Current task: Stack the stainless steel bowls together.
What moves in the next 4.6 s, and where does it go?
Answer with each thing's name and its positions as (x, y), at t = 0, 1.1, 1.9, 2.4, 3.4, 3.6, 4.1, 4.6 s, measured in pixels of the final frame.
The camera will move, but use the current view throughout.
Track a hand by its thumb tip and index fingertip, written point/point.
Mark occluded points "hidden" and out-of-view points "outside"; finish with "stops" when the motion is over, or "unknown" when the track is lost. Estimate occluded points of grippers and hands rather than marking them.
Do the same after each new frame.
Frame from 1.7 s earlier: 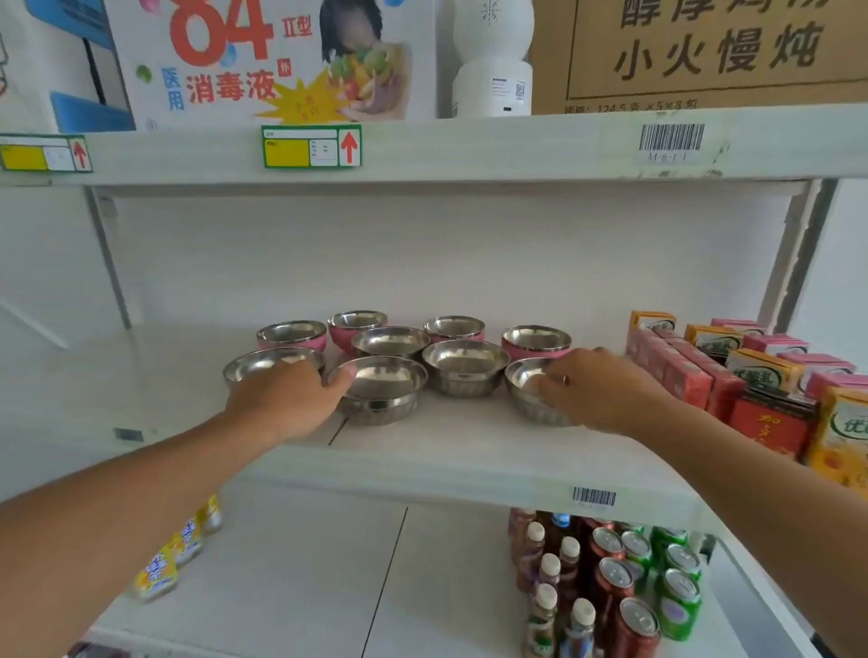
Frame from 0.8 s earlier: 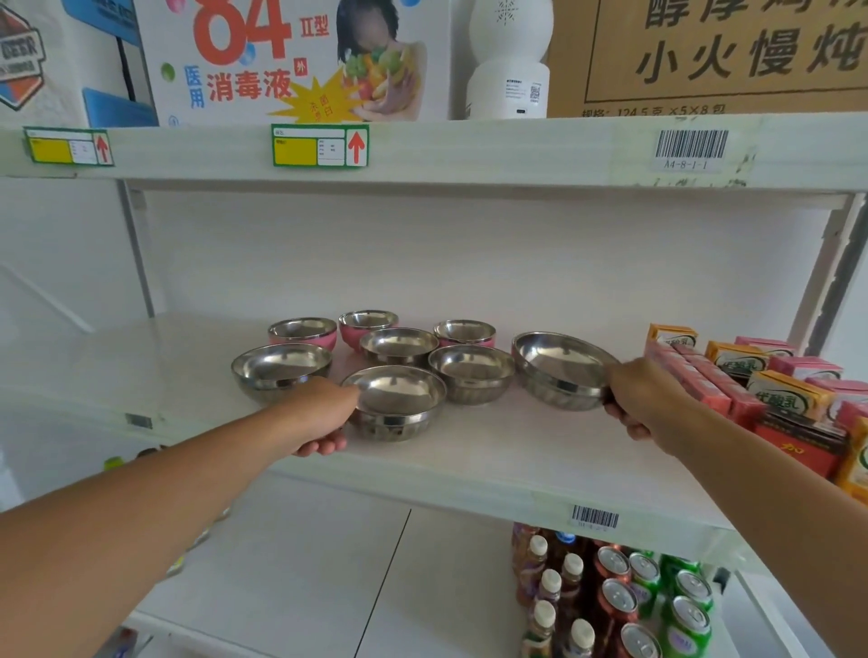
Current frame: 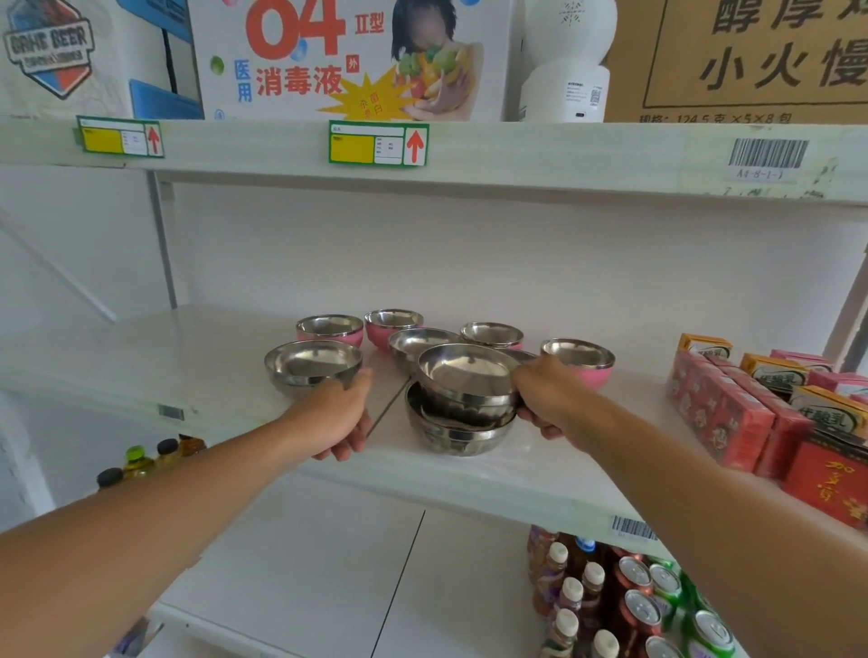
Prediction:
stainless steel bowl: (469, 381) (460, 403) stops
stainless steel bowl: (312, 366) (312, 366) (312, 366) (321, 368) (460, 380) (462, 387) (472, 404) (472, 404)
stainless steel bowl: (521, 358) (521, 358) (521, 358) (504, 362) (539, 331) (538, 300) (481, 358) (480, 364)
left hand: (364, 368)/(363, 431) (379, 405)/(331, 449) (300, 334)/(245, 411) (285, 372)/(281, 390) (403, 362)/(399, 392) (403, 378)/(407, 394) (416, 340)/(420, 387) (418, 426)/(433, 397)
right hand: (525, 388)/(513, 397) (560, 420)/(576, 442) (546, 360)/(553, 393) (543, 379)/(537, 396) (581, 347)/(564, 359) (584, 320)/(565, 329) (529, 357)/(533, 364) (546, 334)/(531, 385)

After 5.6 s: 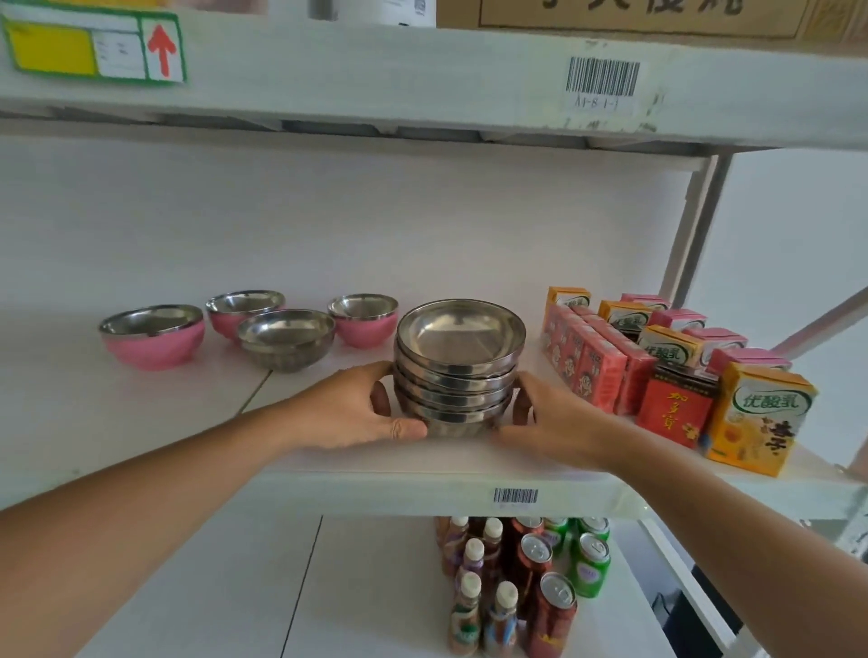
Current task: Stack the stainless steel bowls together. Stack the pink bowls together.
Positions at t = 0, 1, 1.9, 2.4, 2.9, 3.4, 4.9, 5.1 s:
stainless steel bowl: (286, 338) (286, 338) (286, 338) (280, 338) (258, 349) (436, 276) (464, 321) (464, 321)
left hand: (428, 432)/(414, 382) (250, 370)/(217, 399) (215, 326)/(197, 397) (248, 340)/(240, 364) (208, 333)/(185, 375) (376, 273)/(366, 308) (212, 441)/(155, 483) (112, 426)/(44, 485)
right hand: (489, 427)/(497, 387) (476, 449)/(486, 459) (330, 475)/(344, 480) (293, 414)/(304, 417) (345, 482)/(353, 481) (551, 489)/(548, 493) (353, 481)/(357, 479) (299, 471)/(299, 475)

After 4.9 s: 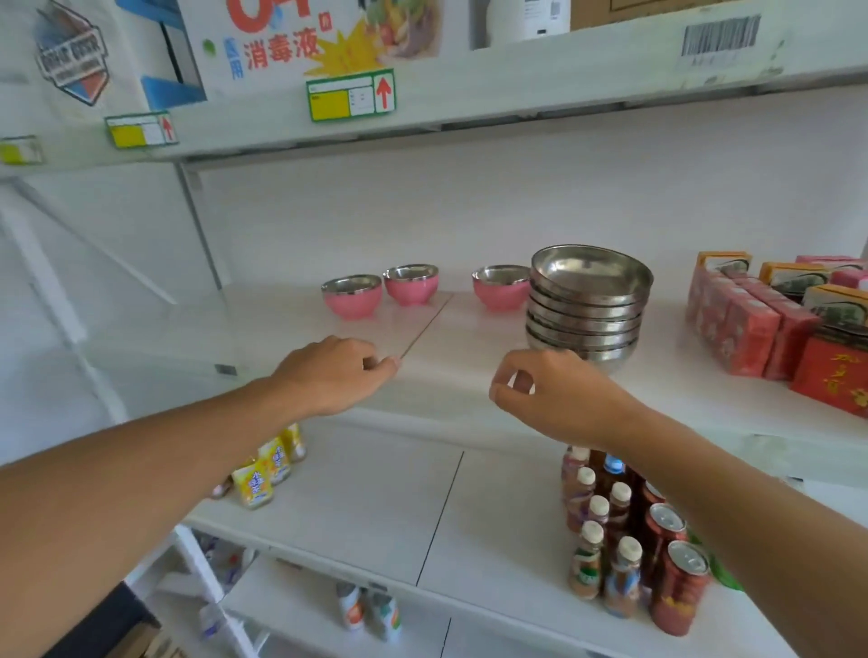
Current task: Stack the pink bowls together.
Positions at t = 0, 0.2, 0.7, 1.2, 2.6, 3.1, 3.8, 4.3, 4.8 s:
pink bowl with steel lining: (353, 296) (353, 296) (353, 296) (353, 296) (357, 296) (308, 296) (319, 258) (402, 237) (402, 253)
pink bowl with steel lining: (502, 286) (502, 286) (502, 286) (502, 286) (460, 274) (421, 241) (404, 266) stops
left hand: (396, 357)/(363, 381) (342, 341)/(308, 373) (321, 321)/(305, 348) (360, 302)/(344, 326) (339, 291)/(338, 308) (286, 291)/(284, 308) (290, 260)/(296, 268) (374, 237)/(377, 249) (369, 231)/(362, 260)
right hand: (492, 388)/(494, 391) (453, 380)/(453, 385) (429, 349)/(429, 356) (474, 312)/(482, 329) (486, 277)/(481, 291) (452, 245)/(442, 253) (431, 266)/(431, 279) (486, 293)/(478, 302) (497, 302)/(498, 314)

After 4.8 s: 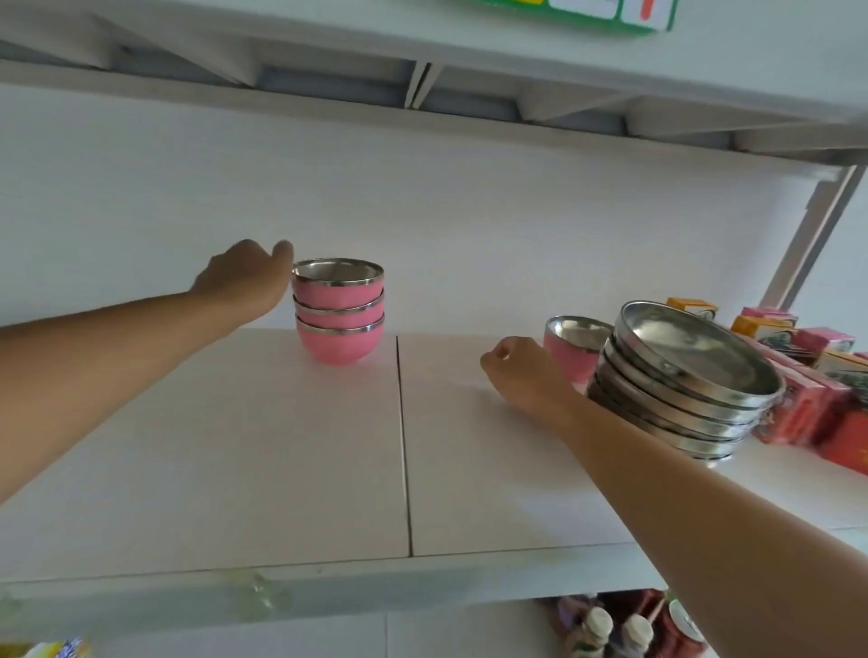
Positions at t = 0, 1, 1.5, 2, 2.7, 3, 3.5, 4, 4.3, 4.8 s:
pink bowl with steel lining: (576, 346) (576, 346) (576, 346) (576, 346) (601, 348) (561, 319) (314, 230) (340, 256) (332, 257) (332, 257)
left hand: (280, 244)/(261, 290) (414, 369)/(358, 392) (445, 379)/(406, 406) (488, 358)/(459, 393) (553, 337)/(556, 358) (502, 302)/(508, 328) (248, 220)/(281, 240) (285, 253)/(296, 270) (276, 229)/(266, 271) (276, 357)/(250, 317)
right hand: (493, 361)/(490, 374) (539, 401)/(549, 411) (549, 422)/(550, 429) (564, 434)/(563, 439) (554, 447)/(560, 453) (534, 430)/(538, 438) (465, 396)/(467, 410) (472, 399)/(475, 416) (454, 398)/(453, 414) (368, 347)/(406, 306)

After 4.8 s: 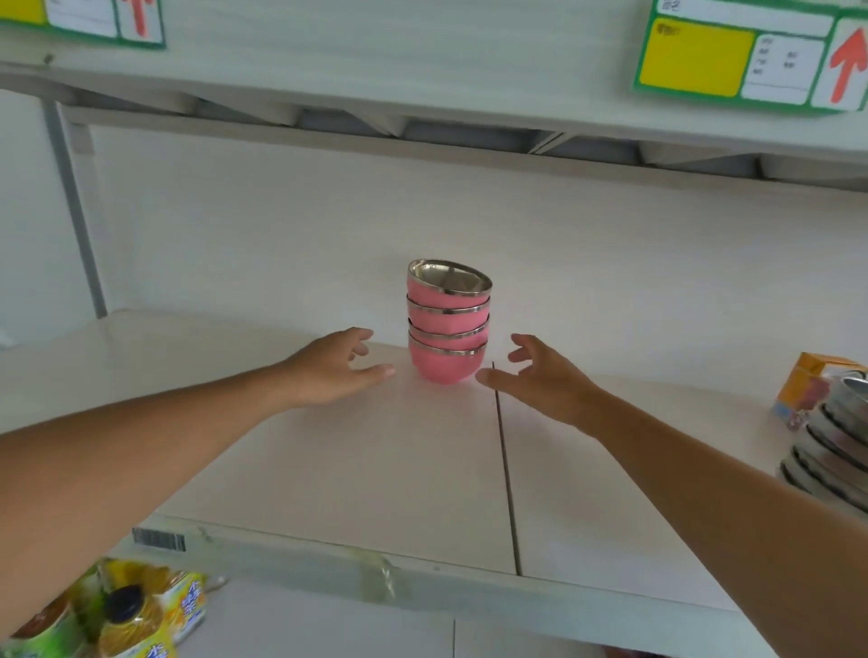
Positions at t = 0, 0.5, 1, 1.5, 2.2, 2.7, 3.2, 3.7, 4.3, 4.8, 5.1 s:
pink bowl with steel lining: (449, 316) (446, 317) (389, 303) (72, 368) (103, 335) (110, 335) (87, 337) (116, 291) (116, 277) stops
pink bowl with steel lining: (448, 364) (447, 363) (395, 364) (91, 465) (117, 407) (122, 400) (110, 392) (135, 342) (135, 331) stops
pink bowl with steel lining: (448, 338) (445, 340) (391, 332) (86, 416) (110, 372) (117, 369) (99, 365) (127, 315) (127, 302) stops
pink bowl with steel lining: (449, 284) (446, 284) (384, 261) (64, 296) (97, 279) (107, 285) (82, 287) (110, 255) (113, 248) stops
left hand: (394, 368)/(371, 331) (426, 372)/(412, 350) (370, 380)/(353, 352) (27, 496)/(38, 439) (63, 429)/(59, 383) (68, 414)/(69, 375) (43, 387)/(27, 381) (79, 332)/(75, 330) (56, 355)/(49, 345) (18, 395)/outside (62, 432)/(52, 443)
right hand: (476, 369)/(510, 334) (463, 369)/(476, 342) (411, 375)/(421, 342) (103, 486)/(165, 411) (131, 415)/(155, 371) (137, 407)/(170, 374) (110, 374)/(175, 358) (135, 326)/(185, 314) (176, 340)/(196, 332) (192, 391)/(203, 387) (235, 424)/(244, 417)

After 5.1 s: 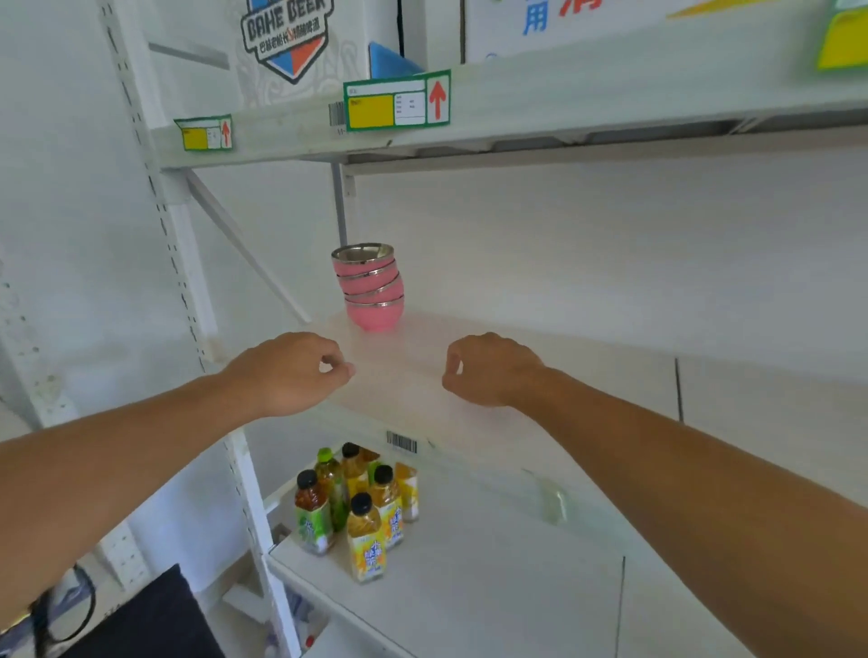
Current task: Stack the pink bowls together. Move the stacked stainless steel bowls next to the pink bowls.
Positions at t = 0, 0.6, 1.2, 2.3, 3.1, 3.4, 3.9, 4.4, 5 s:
stainless steel bowl: hidden outside outside outside (505, 511) (463, 448) (474, 392) (462, 393) (463, 355)
stainless steel bowl: hidden outside outside outside (500, 475) (460, 418) (472, 372) (462, 374) (464, 340)
stainless steel bowl: hidden outside outside outside (500, 448) (460, 394) (472, 354) (462, 356) (464, 325)
stainless steel bowl: hidden outside outside outside (501, 416) (460, 367) (472, 335) (462, 338) (464, 310)
stainless steel bowl: hidden outside outside outside (499, 350) (457, 318) (472, 302) (463, 307) (465, 286)
left hand: (356, 363)/(347, 372) (619, 498)/(592, 500) outside outside (477, 530)/(423, 434) (428, 453)/(406, 395) (449, 398)/(435, 364) (431, 391)/(425, 351) (429, 349)/(415, 328)
right hand: (447, 375)/(450, 373) (782, 584)/(762, 561) outside outside (536, 524)/(501, 435) (484, 463)/(469, 400) (495, 400)/(479, 368) (481, 397)/(492, 369) (477, 355)/(513, 345)

